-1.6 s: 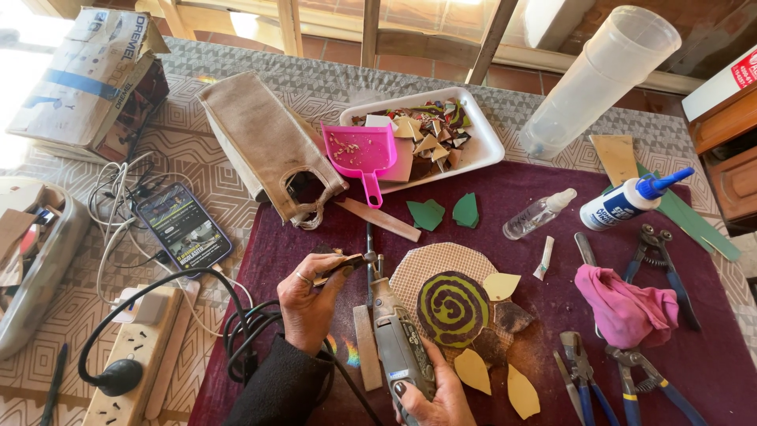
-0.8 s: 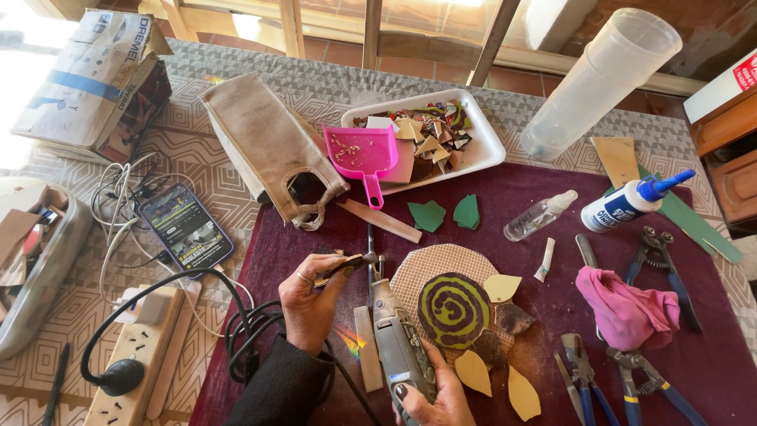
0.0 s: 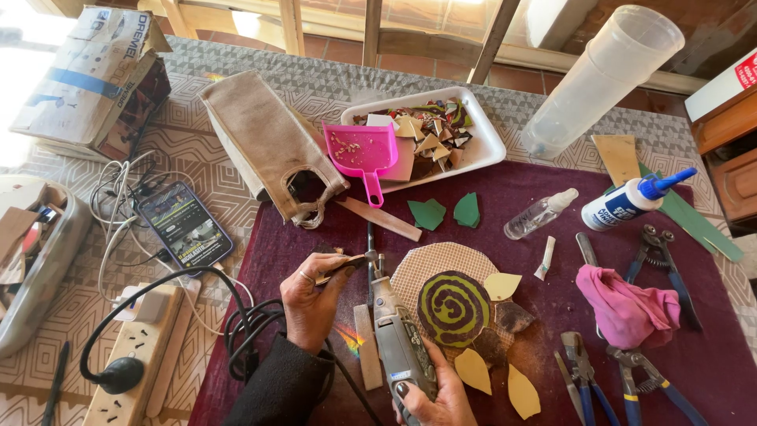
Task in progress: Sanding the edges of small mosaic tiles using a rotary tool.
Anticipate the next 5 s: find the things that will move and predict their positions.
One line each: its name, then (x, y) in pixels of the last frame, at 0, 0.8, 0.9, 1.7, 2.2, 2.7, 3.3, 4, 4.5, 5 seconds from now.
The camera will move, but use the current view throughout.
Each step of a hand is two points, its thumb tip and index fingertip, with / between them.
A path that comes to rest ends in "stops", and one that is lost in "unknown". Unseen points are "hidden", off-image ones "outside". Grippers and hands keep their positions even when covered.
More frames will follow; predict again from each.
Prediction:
small brown tile piece: (344, 264) (345, 264) (345, 264) (346, 266) (344, 262) (338, 261) (336, 265) (338, 270) (334, 274) (332, 275)
left hand: (351, 270)/(344, 261) (351, 270)/(344, 261) (350, 270)/(344, 262) (351, 268)/(343, 262) (343, 264)/(345, 244) (345, 269)/(342, 239) (342, 269)/(340, 260) (344, 272)/(339, 270) stops
right hand: (407, 390)/(410, 332) (407, 389)/(408, 332) (410, 388)/(411, 330) (408, 390)/(409, 333) (413, 376)/(414, 331) (410, 383)/(415, 335) (419, 373)/(430, 336) (415, 382)/(425, 338) (408, 392)/(414, 335) (407, 390)/(415, 335)

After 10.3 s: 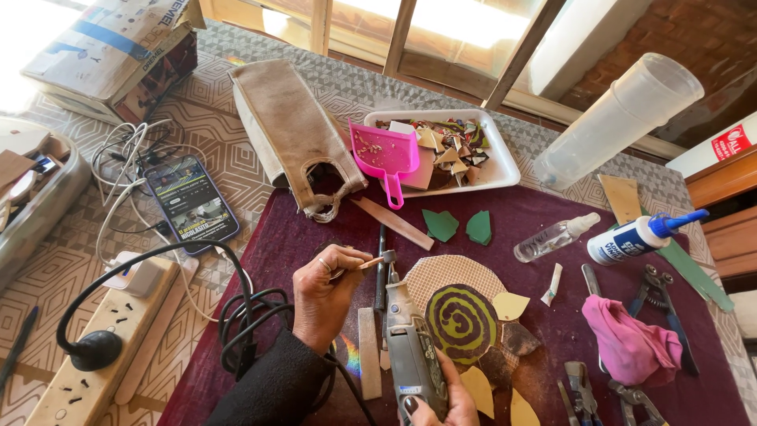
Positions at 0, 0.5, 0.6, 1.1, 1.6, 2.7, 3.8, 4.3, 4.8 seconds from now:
gray rotary tool: (410, 349) (399, 357) (402, 356) (400, 357) (404, 353) (398, 359) (403, 354) stops

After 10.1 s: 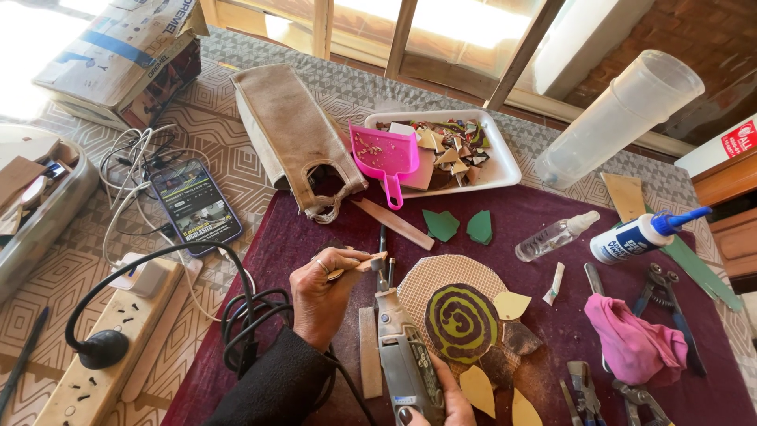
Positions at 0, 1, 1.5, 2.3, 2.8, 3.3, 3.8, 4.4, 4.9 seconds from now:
gray rotary tool: (402, 356) (395, 361) (415, 345) (409, 352) (399, 360) (406, 354) (419, 345) (413, 351) (406, 354)
right hand: (408, 406)/(421, 351) (404, 409)/(414, 349) (420, 400)/(431, 344) (412, 403)/(424, 351) (405, 407)/(420, 353) (411, 406)/(423, 352) (423, 398)/(434, 343) (415, 403)/(426, 348) (414, 405)/(424, 352)

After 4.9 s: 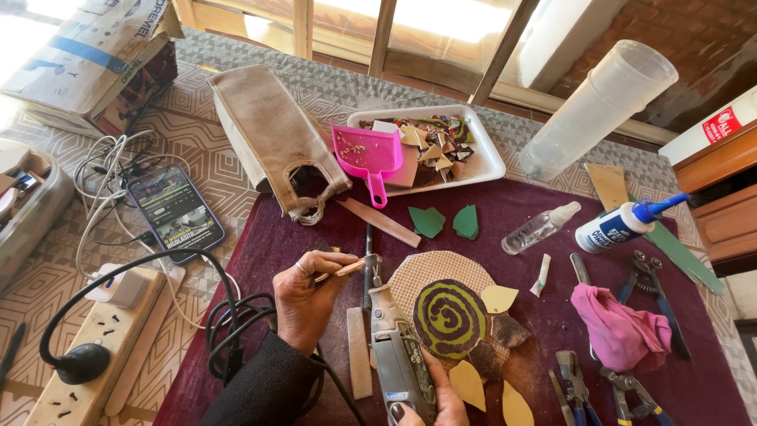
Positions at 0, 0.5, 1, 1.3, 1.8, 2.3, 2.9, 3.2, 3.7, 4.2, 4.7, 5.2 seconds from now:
gray rotary tool: (396, 353) (406, 344) (399, 350) (394, 355) (403, 347) (402, 349) (402, 346) (403, 346) (398, 351) (384, 363) stops

